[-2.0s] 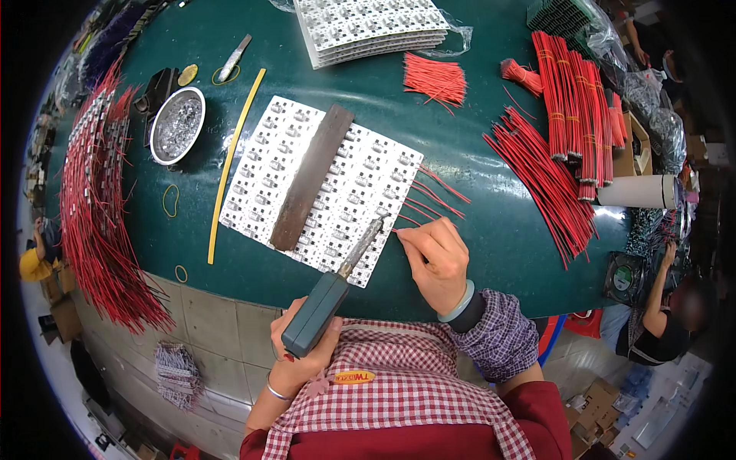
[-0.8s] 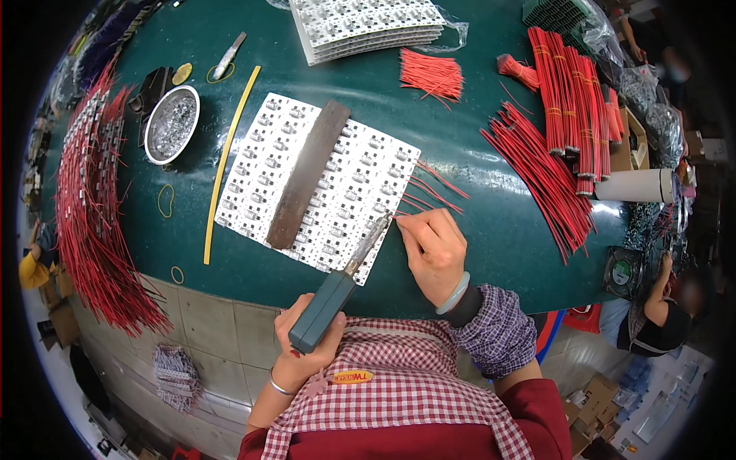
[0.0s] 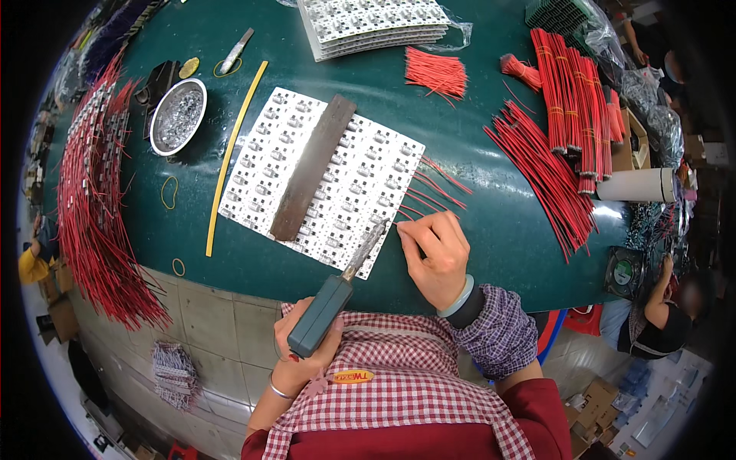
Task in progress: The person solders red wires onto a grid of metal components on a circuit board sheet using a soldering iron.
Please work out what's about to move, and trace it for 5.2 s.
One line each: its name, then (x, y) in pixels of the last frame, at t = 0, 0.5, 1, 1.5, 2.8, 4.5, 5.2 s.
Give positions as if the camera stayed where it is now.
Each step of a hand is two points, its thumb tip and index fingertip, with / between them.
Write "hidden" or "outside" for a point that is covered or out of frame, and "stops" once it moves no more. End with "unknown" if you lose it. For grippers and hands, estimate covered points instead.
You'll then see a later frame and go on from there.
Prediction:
soldering iron with teal handle: (327, 307) (321, 312) (306, 294) (308, 273) (287, 297) (315, 315) (315, 320)
short red wire: (401, 225) (410, 234) (419, 243) (419, 243) (419, 243) hidden hidden
few short red wires: hidden hidden hidden (432, 81) (429, 113) (395, 233) (389, 246)
left hand: (338, 321)/(331, 307) (336, 320)/(331, 311) (326, 312)/(317, 304) (329, 303)/(323, 292) (314, 318)/(301, 291) (326, 327)/(323, 317) (326, 335)/(322, 321)

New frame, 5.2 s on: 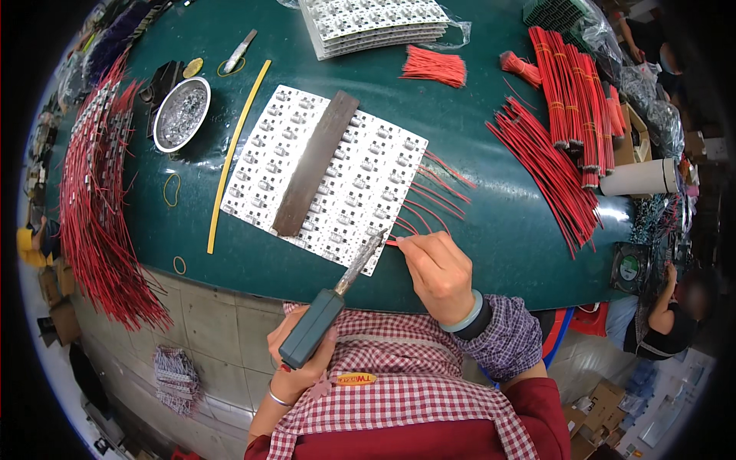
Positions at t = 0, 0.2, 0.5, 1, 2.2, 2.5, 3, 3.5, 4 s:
soldering iron with teal handle: (319, 320) (322, 318) (321, 320) (311, 326) (319, 325) (313, 329) (311, 333) (317, 332) (302, 340)
left hand: (330, 335)/(325, 321) (332, 333)/(328, 319) (331, 333)/(326, 320) (326, 341)/(328, 327) (331, 336)/(325, 326) (329, 340)/(321, 333) (322, 346)/(316, 335) (326, 344)/(322, 335) (316, 352)/(310, 339)

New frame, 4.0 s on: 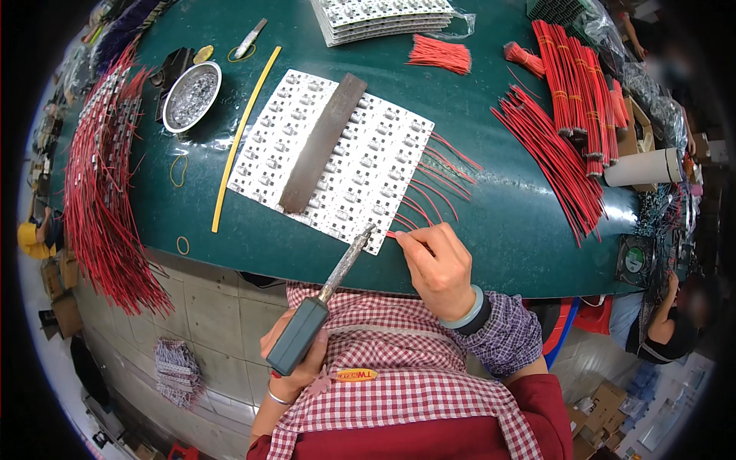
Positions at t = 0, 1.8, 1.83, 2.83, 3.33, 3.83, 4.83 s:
soldering iron with teal handle: (305, 325) (306, 331) (306, 331) (307, 338) (312, 337) (316, 334) (292, 291)
few short red wires: (393, 235) (389, 249) (388, 250) (386, 250) (385, 253) (385, 253) (405, 267)
left hand: (319, 338)/(313, 324) (320, 341)/(312, 326) (319, 342)/(311, 327) (322, 344)/(316, 334) (323, 345)/(315, 332) (326, 344)/(320, 335) (309, 309)/(300, 287)
right hand: (408, 247)/(403, 234) (401, 259)/(398, 252) (401, 260)/(397, 254) (396, 260)/(394, 254) (398, 264)/(394, 255) (397, 264)/(392, 257) (470, 98)/(470, 92)

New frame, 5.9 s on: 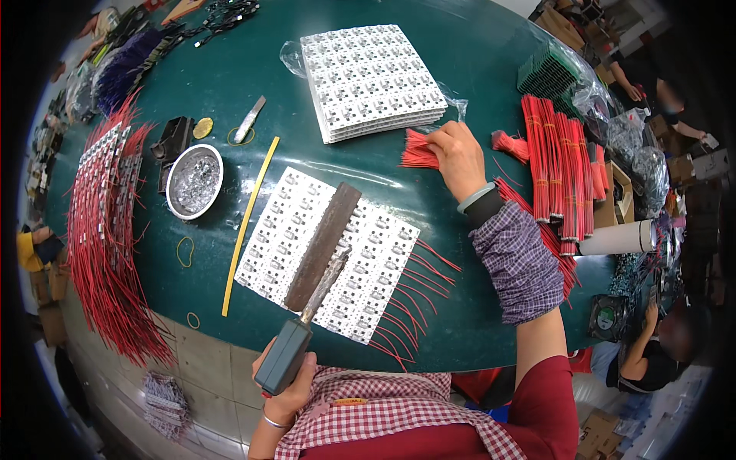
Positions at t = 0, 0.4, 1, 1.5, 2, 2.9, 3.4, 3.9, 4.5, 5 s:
soldering iron with teal handle: (291, 345) (295, 343) (299, 344) (295, 343) (301, 346) (324, 301) (328, 297) (335, 294) (342, 291) (330, 298)
small bunch of short red wires: (423, 144) (426, 139) (429, 143) (426, 163) (431, 170) (405, 232) stops
left hand: (309, 355)/(297, 342) (313, 354)/(302, 343) (317, 355)/(309, 345) (315, 352)/(302, 340) (322, 355)/(314, 343) (342, 320)/(333, 308) (346, 316)/(336, 304) (350, 315)/(339, 302) (351, 312)/(344, 306) (348, 318)/(337, 305)
right hand: (437, 143)/(431, 140) (442, 150)/(426, 132) (442, 150)/(437, 142) (444, 167)/(442, 165) (441, 192)/(444, 190) (421, 237)/(413, 226) stops

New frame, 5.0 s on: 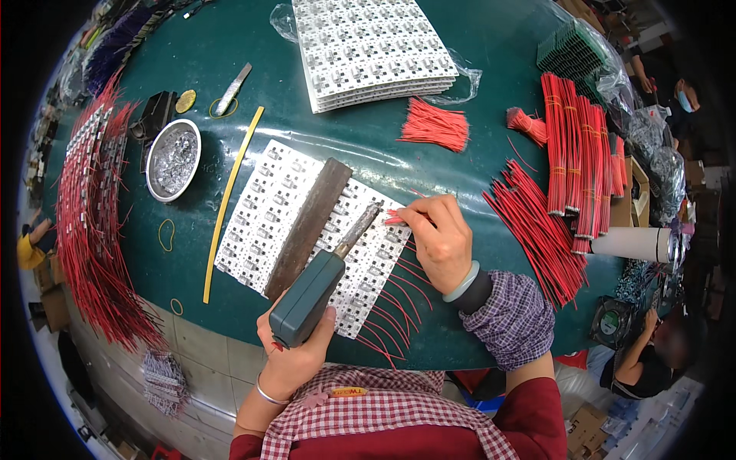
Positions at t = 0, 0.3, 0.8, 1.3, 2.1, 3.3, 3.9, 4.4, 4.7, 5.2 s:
soldering iron with teal handle: (314, 289) (311, 288) (315, 287) (316, 285) (307, 283) (299, 285) (298, 284) (301, 283) (317, 279) (327, 278)
small bunch of short red wires: (397, 217) (397, 220) (396, 218) (399, 218) (471, 173) (437, 167) stops
short red wire: hidden hidden hidden hidden (419, 211) (419, 211) (416, 214) (420, 211) (401, 210) (398, 210)
right hand: (416, 225)/(406, 211) (416, 229)/(408, 216) (417, 225)/(407, 213) (419, 223)/(410, 211) (485, 179)/(480, 169) (479, 210)/(478, 206) (424, 225)/(428, 221) (438, 182)/(441, 169) (408, 215)/(411, 209) (405, 215)/(412, 213)

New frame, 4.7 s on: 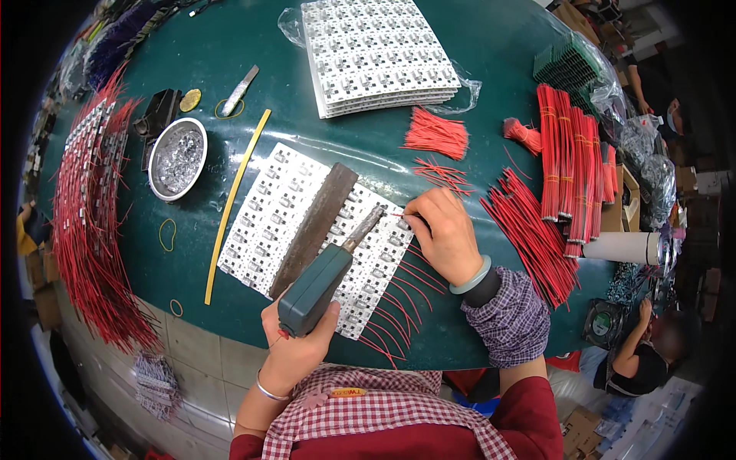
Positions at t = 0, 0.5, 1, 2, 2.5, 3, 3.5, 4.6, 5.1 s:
soldering iron with teal handle: (322, 281) (331, 280) (322, 284) (311, 283) (307, 285) (300, 288) (315, 284) (332, 284) (330, 284)
small bunch of short red wires: (442, 175) (442, 175) (442, 175) (430, 167) (428, 166) (416, 189) (387, 230) stops
short red wire: (403, 215) (400, 215) (402, 213) (421, 222) (421, 222) (421, 222) hidden hidden hidden
left hand: (337, 304)/(328, 293) (340, 302)/(333, 294) (338, 305)/(329, 295) (331, 307)/(322, 301) (330, 309)/(319, 302) (323, 310)/(312, 302) (334, 310)/(323, 299) (337, 306)/(326, 307) (334, 305)/(323, 306)
right hand: (409, 220)/(413, 214) (406, 219)/(413, 218) (406, 217)/(413, 218) (432, 173)/(437, 165) (447, 172)/(447, 166) (434, 200)/(431, 192) (407, 242)/(399, 225) stops

